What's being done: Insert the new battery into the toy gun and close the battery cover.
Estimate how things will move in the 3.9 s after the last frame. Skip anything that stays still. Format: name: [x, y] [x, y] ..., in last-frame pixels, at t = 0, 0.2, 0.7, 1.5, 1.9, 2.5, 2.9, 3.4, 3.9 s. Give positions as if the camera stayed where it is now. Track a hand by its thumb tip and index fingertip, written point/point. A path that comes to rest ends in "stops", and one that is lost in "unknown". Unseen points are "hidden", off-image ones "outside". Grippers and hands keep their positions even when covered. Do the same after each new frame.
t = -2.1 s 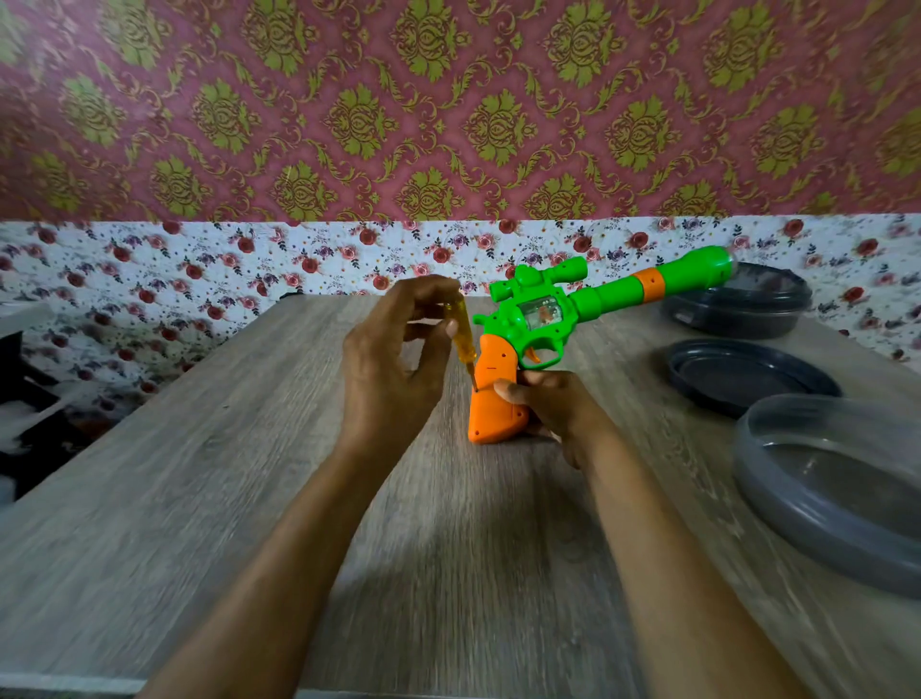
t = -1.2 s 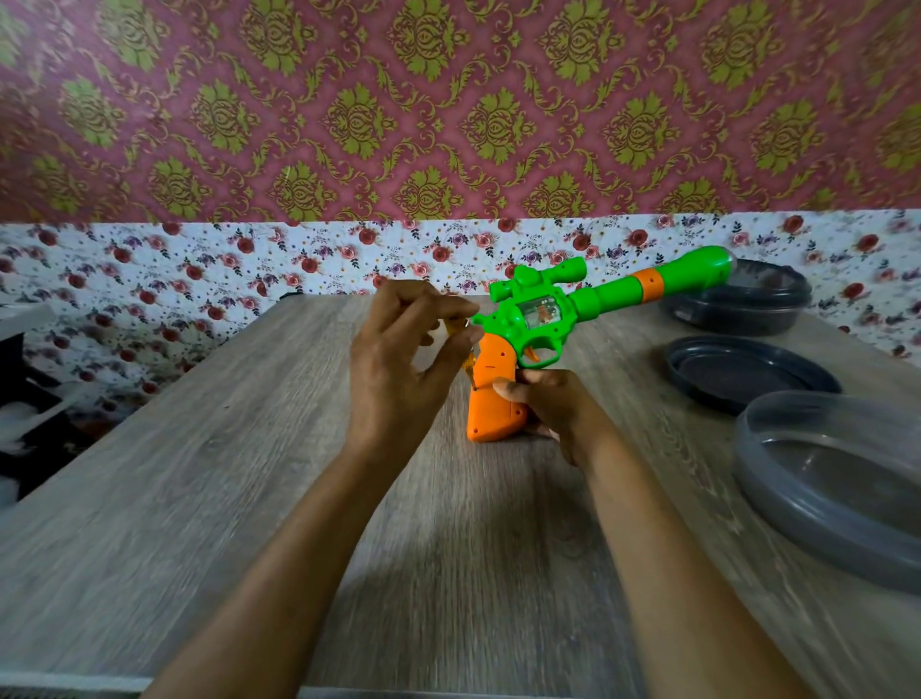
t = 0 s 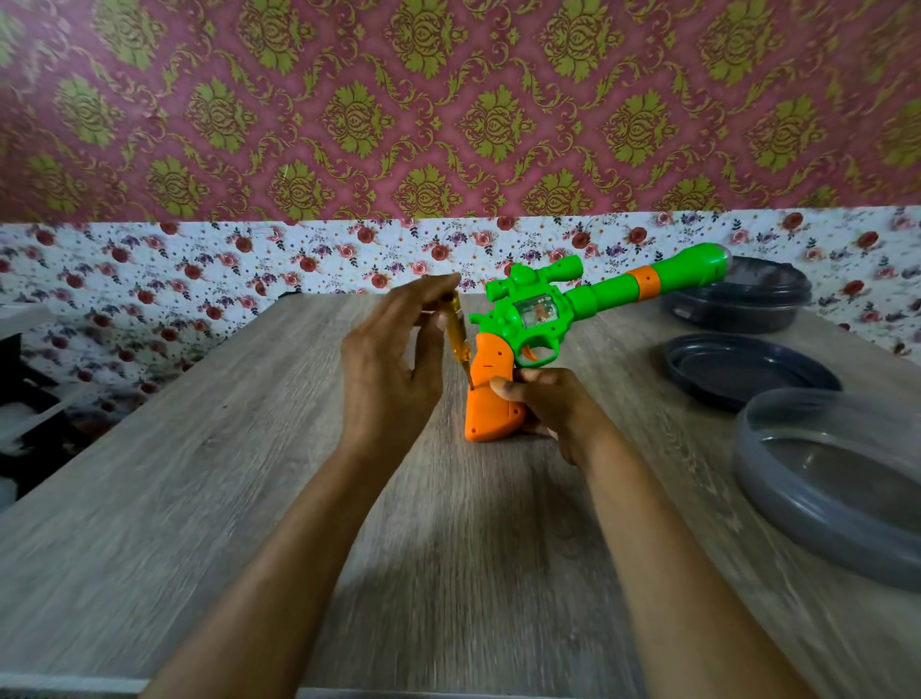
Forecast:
small yellow screwdriver: [458, 339] [466, 351] [466, 357] [462, 340] [464, 352] [461, 340] [460, 354] [468, 359] [465, 362]
left hand: [434, 309]/[448, 273] [464, 316]/[462, 292] [458, 319]/[463, 298] [440, 316]/[463, 276] [460, 313]/[459, 283] [445, 308]/[458, 280] [460, 317]/[450, 301] [469, 318]/[469, 293] [468, 319]/[455, 310]

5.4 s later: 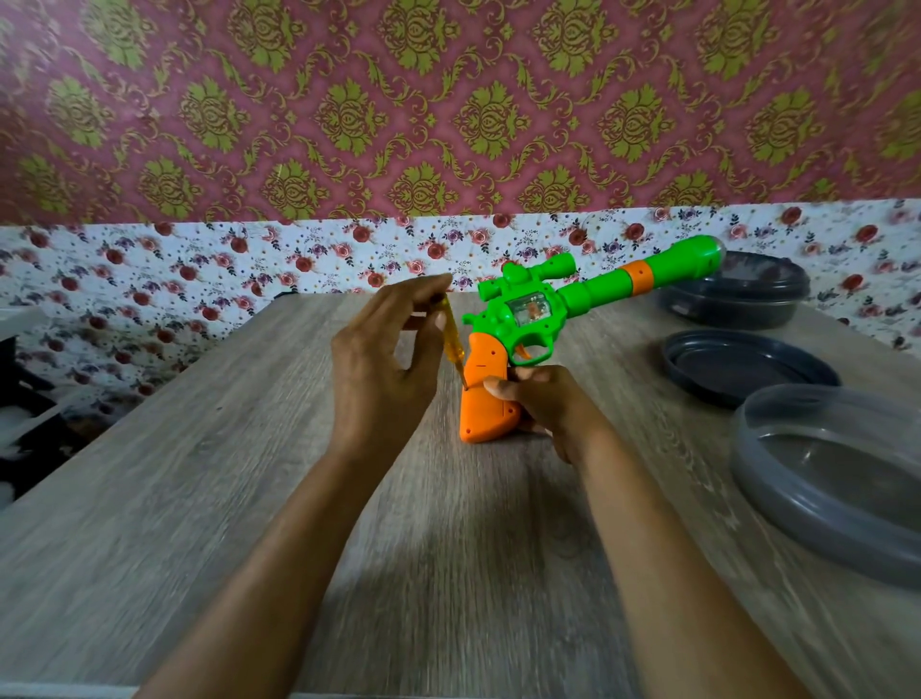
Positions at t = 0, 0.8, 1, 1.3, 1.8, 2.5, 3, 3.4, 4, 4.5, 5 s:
small yellow screwdriver: [452, 340] [452, 349] [451, 341] [454, 351] [459, 358] [451, 343] [458, 343] [460, 351] [455, 349] [459, 359] [456, 346]
left hand: [435, 308]/[441, 274] [450, 313]/[451, 287] [436, 309]/[442, 266] [449, 310]/[454, 279] [458, 317]/[453, 292] [436, 310]/[444, 267] [447, 310]/[457, 272] [456, 315]/[464, 287] [457, 321]/[447, 270] [464, 318]/[459, 281] [440, 311]/[452, 264]

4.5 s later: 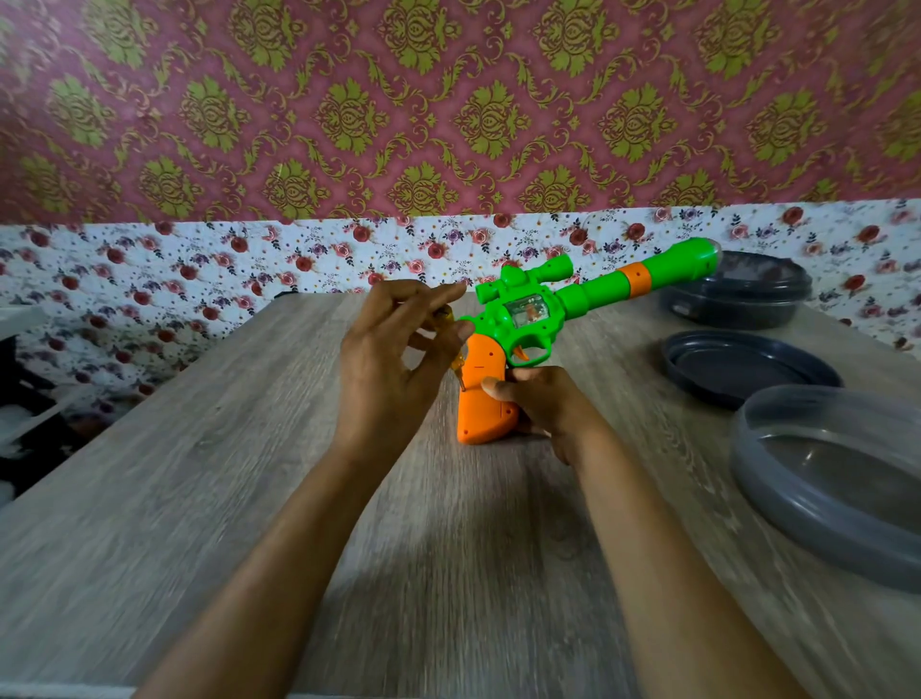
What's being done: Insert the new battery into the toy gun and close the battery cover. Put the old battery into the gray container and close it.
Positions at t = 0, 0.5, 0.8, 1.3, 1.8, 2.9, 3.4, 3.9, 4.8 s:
green and orange toy gun: [543, 310] [542, 312] [535, 313] [505, 338] [483, 356] [452, 362] [315, 364] [296, 364] [310, 368]
small yellow screwdriver: [458, 359] [455, 346] [409, 336] [408, 357] [418, 378] [398, 392] [251, 404] [239, 397] [690, 370]
round gray lid: [751, 368] [751, 368] [751, 368] [751, 368] [751, 368] [751, 368] [751, 368] [751, 368] [839, 373]
translucent gray container base: [840, 478] [840, 478] [840, 478] [840, 478] [840, 478] [840, 478] hidden hidden outside
left hand: [463, 318]/[458, 280] [439, 311]/[451, 263] [389, 292]/[411, 260] [433, 344]/[418, 334] [440, 374]/[435, 357] [425, 389]/[409, 379] [284, 393]/[271, 381] [264, 391]/[246, 387] [687, 378]/[693, 361]
right hand: [483, 384]/[480, 374] [483, 383]/[482, 372] [479, 388]/[474, 379] [453, 395]/[459, 402] [448, 409]/[441, 412] [455, 402]/[471, 353] [324, 405]/[339, 362] [324, 404]/[327, 369] outside

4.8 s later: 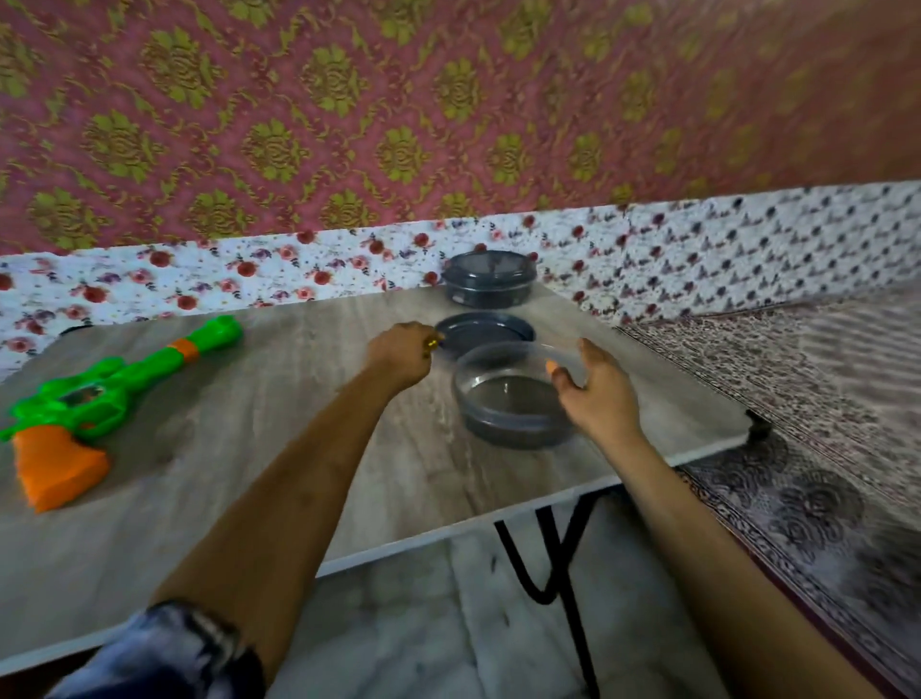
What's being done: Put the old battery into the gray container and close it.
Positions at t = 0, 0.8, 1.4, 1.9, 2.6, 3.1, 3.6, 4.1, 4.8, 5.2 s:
small yellow screwdriver: [432, 343] [385, 292] [384, 408] [405, 416] [412, 423] [416, 428] [405, 420] [363, 425] [297, 432] [272, 399]
round gray lid: [484, 331] [440, 267] [480, 354] [524, 360] [520, 369] [515, 368] [513, 372] [511, 379] [336, 358] [292, 312]
translucent gray container base: [518, 395] [517, 388] [522, 412] [515, 416] [517, 422] [514, 422] [512, 423] [515, 429] [358, 415] [314, 363]
left hand: [428, 349]/[436, 337] [399, 284]/[402, 286] [412, 342]/[411, 357] [461, 349]/[452, 364] [464, 341]/[453, 371] [467, 351]/[459, 368] [465, 345]/[446, 374] [462, 356]/[449, 394] [331, 325]/[338, 355] [291, 313]/[298, 333]
right hand: [550, 363]/[579, 339] [554, 371]/[570, 349] [559, 366]/[572, 350] [577, 351]/[589, 345] [563, 362]/[562, 369] [558, 357]/[557, 365] [558, 352]/[556, 366] [553, 349]/[558, 371] [425, 334]/[424, 363] [408, 312]/[416, 336]

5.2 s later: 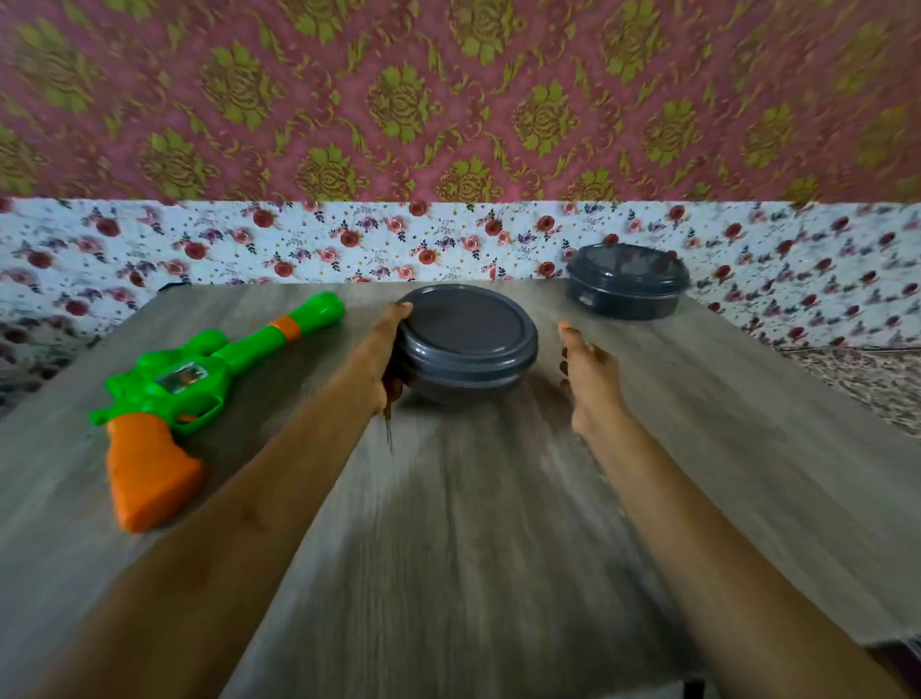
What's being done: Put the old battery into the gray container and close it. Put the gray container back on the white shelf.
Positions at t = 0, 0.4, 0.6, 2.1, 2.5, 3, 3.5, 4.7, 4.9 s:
small yellow screwdriver: [387, 411] [428, 331] [450, 295] [288, 300] outside outside hidden hidden hidden
round gray lid: [463, 326] [495, 268] [513, 226] [352, 193] [93, 189] outside hidden outside outside
translucent gray container base: [460, 386] [495, 305] [516, 260] [363, 226] [79, 231] outside hidden outside outside
larger gray lidded container: [626, 281] [626, 281] [626, 281] [529, 244] [353, 250] [119, 248] outside outside outside
left hand: [420, 307]/[424, 333] [455, 244]/[460, 264] [469, 206]/[476, 232] [285, 175]/[301, 222] outside/[21, 228] outside unknown
right hand: [563, 323]/[559, 350] [600, 272]/[595, 287] [637, 268]/[635, 278] [553, 242]/[553, 278] [364, 242]/[369, 283] [127, 240]/[139, 269] outside outside outside

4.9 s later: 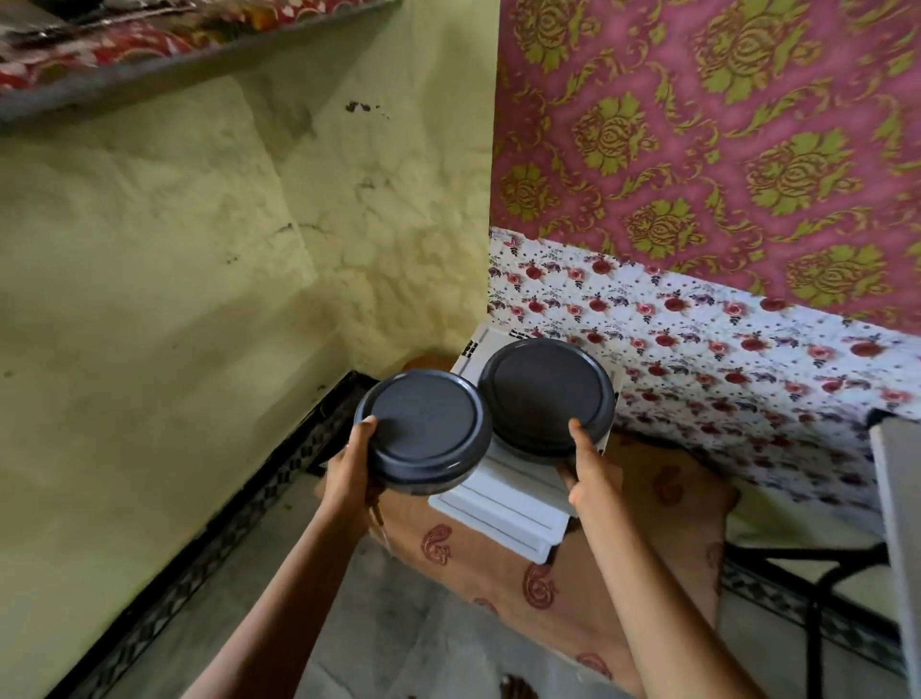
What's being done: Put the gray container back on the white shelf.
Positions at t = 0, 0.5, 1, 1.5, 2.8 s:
small yellow screwdriver: hidden [362, 584] [436, 544] [457, 502] [442, 374]
round gray lid: [423, 421] [432, 509] [495, 506] [501, 489] [491, 483]
translucent gray container base: [424, 483] [411, 573] [486, 532] hidden [489, 491]
left hand: [377, 419]/[385, 435] [389, 487]/[393, 493] [465, 464]/[465, 486] [462, 467]/[464, 464] [435, 389]/[426, 387]
right hand: [563, 417]/[574, 452] [454, 529]/[466, 532] [519, 506]/[526, 510] [535, 484]/[548, 481] [518, 412]/[551, 379]

